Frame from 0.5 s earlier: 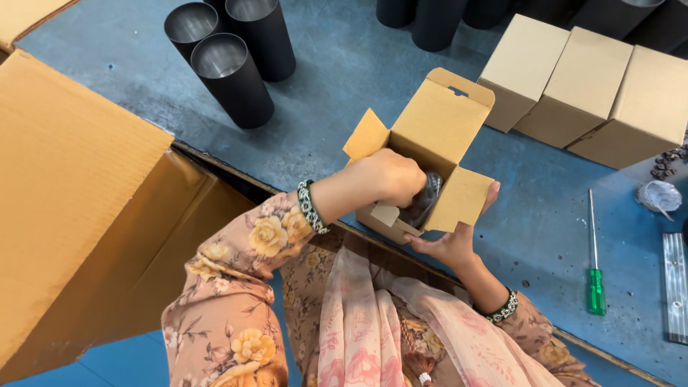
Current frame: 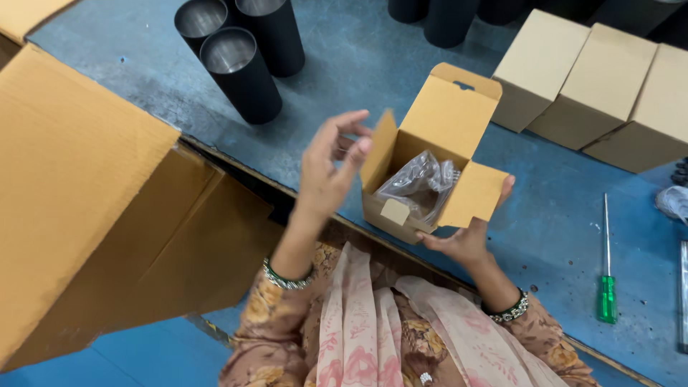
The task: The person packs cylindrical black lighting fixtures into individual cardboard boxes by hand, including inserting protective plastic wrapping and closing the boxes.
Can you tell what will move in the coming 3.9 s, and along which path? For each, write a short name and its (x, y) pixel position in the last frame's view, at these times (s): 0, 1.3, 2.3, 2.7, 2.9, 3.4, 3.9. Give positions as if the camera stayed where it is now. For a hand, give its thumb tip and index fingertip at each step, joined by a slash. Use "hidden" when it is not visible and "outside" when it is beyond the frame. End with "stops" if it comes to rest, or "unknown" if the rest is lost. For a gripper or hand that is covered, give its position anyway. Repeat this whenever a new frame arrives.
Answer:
left hand: (375, 141)/(368, 114) (441, 221)/(429, 194) (389, 240)/(379, 209) (384, 225)/(359, 206) (383, 224)/(354, 197) (390, 216)/(362, 186) (391, 216)/(365, 183)
right hand: (417, 235)/(495, 183) (548, 128)/(538, 88) (402, 232)/(404, 212) (389, 235)/(405, 212) (386, 239)/(404, 214) (391, 230)/(398, 218) (393, 227)/(403, 216)

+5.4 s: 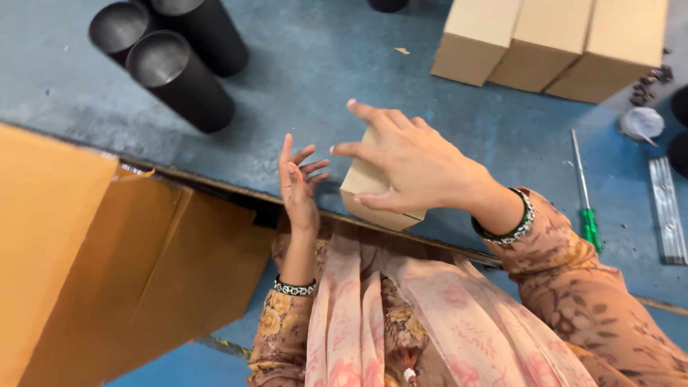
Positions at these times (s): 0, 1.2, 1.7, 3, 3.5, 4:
small cardboard box with tuck lid: (382, 185) (583, 68) (645, 32) hidden hidden hidden
left hand: (299, 168)/(299, 144) (340, 178)/(339, 170) (341, 177)/(340, 171) (325, 219)/(320, 191) unknown
right hand: (363, 201)/(341, 146) (553, 133)/(628, 105) (649, 41)/outside (467, 155)/(518, 126) (372, 235)/(378, 196) (372, 232)/(377, 203)

